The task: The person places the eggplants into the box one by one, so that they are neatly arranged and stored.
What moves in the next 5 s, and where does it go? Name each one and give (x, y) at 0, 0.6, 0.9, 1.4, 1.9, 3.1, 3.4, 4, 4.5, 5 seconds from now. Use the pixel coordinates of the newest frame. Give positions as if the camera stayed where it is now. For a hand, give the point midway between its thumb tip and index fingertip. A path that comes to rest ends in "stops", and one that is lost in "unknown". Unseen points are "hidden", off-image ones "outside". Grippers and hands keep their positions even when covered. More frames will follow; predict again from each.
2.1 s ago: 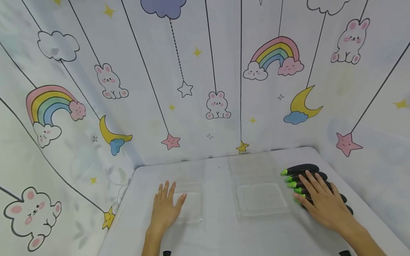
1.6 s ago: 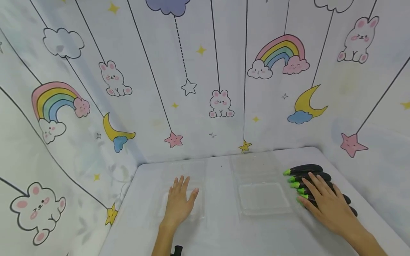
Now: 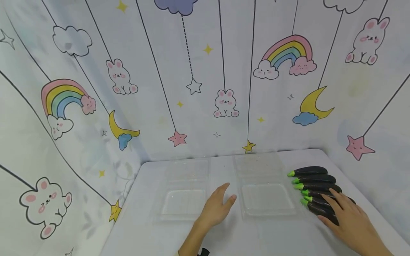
dark purple eggplant with green stem: (322, 208) (322, 208) (326, 210) (326, 210) (326, 210) (324, 203) (326, 199) (323, 192) (315, 188) (303, 185)
left hand: (233, 190) (240, 196) (242, 199) stops
right hand: (323, 208) (332, 213) (333, 217) (333, 218) (334, 221) (336, 214) (338, 209) (334, 199) (324, 194) (313, 189)

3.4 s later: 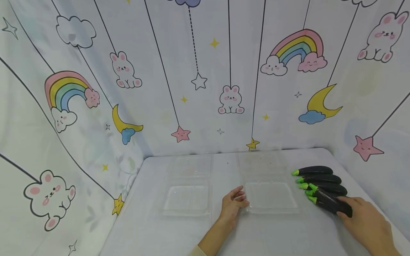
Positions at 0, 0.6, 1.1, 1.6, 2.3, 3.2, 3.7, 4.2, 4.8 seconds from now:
dark purple eggplant with green stem: (332, 200) (329, 193) (321, 188) (309, 185) (300, 182) (289, 182) (283, 180) (276, 180) (271, 180)
right hand: (343, 210) (340, 200) (330, 195) (318, 190) (309, 186) (298, 184) (292, 183) (285, 182) (279, 181)

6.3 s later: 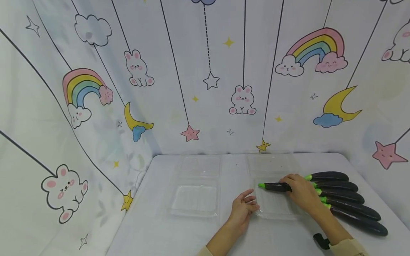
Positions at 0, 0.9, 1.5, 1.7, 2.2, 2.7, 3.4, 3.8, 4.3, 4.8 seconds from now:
right hand: (286, 188) (288, 186) (295, 186) (297, 186) (306, 188) (317, 193) (333, 204) (342, 208) (350, 216) (357, 224)

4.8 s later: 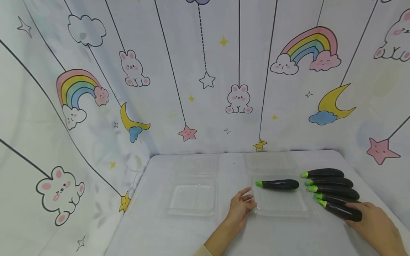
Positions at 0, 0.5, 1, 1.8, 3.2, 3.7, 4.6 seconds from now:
dark purple eggplant with green stem: (343, 211) (343, 212) (342, 210) (338, 207) (331, 195) (322, 192) (308, 189)
right hand: (352, 219) (358, 222) (356, 222) (352, 217) (353, 206) (344, 200) (327, 196)

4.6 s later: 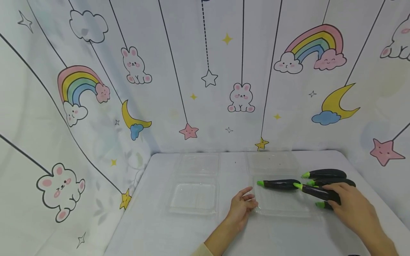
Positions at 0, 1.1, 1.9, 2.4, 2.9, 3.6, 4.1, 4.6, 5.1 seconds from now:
dark purple eggplant with green stem: (319, 193) (295, 189) (285, 191) stops
right hand: (330, 197) (305, 193) (294, 194) (290, 195) (289, 195) (288, 195) (289, 194) (301, 189) (311, 191)

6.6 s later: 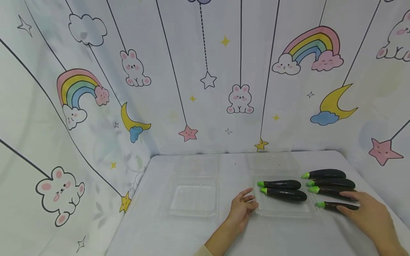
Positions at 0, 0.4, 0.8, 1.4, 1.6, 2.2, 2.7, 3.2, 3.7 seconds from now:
right hand: (344, 202) (348, 205) (350, 210) (350, 214) (351, 217) (350, 217) (349, 210) (354, 210) (354, 207)

